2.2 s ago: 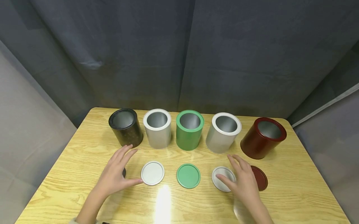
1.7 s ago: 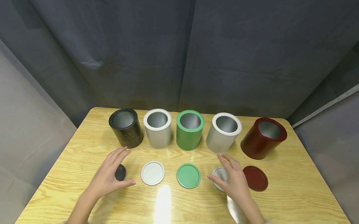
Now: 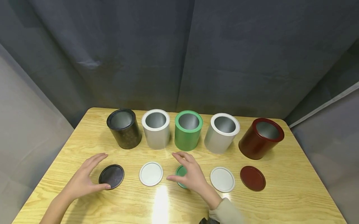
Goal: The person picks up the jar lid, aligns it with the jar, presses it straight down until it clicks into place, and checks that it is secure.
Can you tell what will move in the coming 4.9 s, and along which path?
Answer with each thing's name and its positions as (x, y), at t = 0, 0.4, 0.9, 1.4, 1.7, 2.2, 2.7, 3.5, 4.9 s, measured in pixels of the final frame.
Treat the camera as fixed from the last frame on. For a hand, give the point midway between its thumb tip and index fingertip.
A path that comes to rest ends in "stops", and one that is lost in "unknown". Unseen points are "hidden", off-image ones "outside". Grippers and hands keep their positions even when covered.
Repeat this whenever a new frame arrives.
left hand: (117, 168) (113, 169) (109, 169) (107, 169) (107, 170) (109, 173) (112, 176) (114, 175) (113, 172)
right hand: (175, 164) (164, 165) (151, 166) (140, 167) (133, 168) (128, 172) (127, 174) (125, 174) (124, 170)

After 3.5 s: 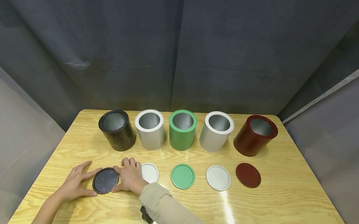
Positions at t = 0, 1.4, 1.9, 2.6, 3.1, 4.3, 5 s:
black round lid: (105, 180) (105, 176) (105, 175) (103, 171) (104, 167) (104, 158) (104, 149)
left hand: (108, 179) (107, 175) (106, 174) (104, 170) (105, 167) (107, 159) (106, 150)
right hand: (119, 177) (118, 172) (118, 171) (118, 168) (119, 165) (119, 156) (120, 147)

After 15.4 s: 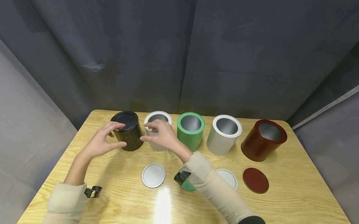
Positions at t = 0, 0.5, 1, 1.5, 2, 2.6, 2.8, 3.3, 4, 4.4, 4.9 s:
left hand: (132, 135) (135, 141) (140, 145) (145, 150) (151, 159) (153, 166) (154, 167) (154, 170) stops
right hand: (149, 132) (154, 138) (160, 145) (165, 151) (168, 161) (168, 170) (168, 171) (167, 172) stops

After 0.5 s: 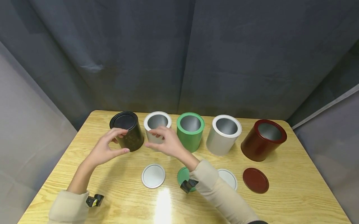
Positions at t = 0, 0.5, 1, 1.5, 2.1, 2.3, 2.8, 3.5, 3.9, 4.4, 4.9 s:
left hand: (135, 141) (139, 146) (145, 151) (151, 160) (153, 167) (154, 167) (154, 170) stops
right hand: (153, 138) (159, 145) (165, 152) (168, 162) (168, 170) (168, 171) stops

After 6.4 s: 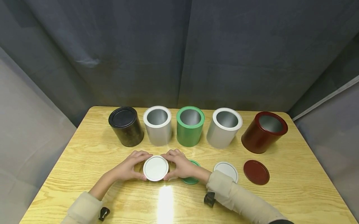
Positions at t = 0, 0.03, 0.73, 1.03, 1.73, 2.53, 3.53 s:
white round lid: (156, 168) (156, 168) (156, 167) (156, 165) (156, 161) (156, 151) (156, 141)
left hand: (157, 165) (157, 165) (156, 164) (156, 163) (155, 159) (155, 151) (155, 142)
right hand: (167, 165) (167, 166) (168, 165) (168, 163) (169, 159) (169, 150) (169, 141)

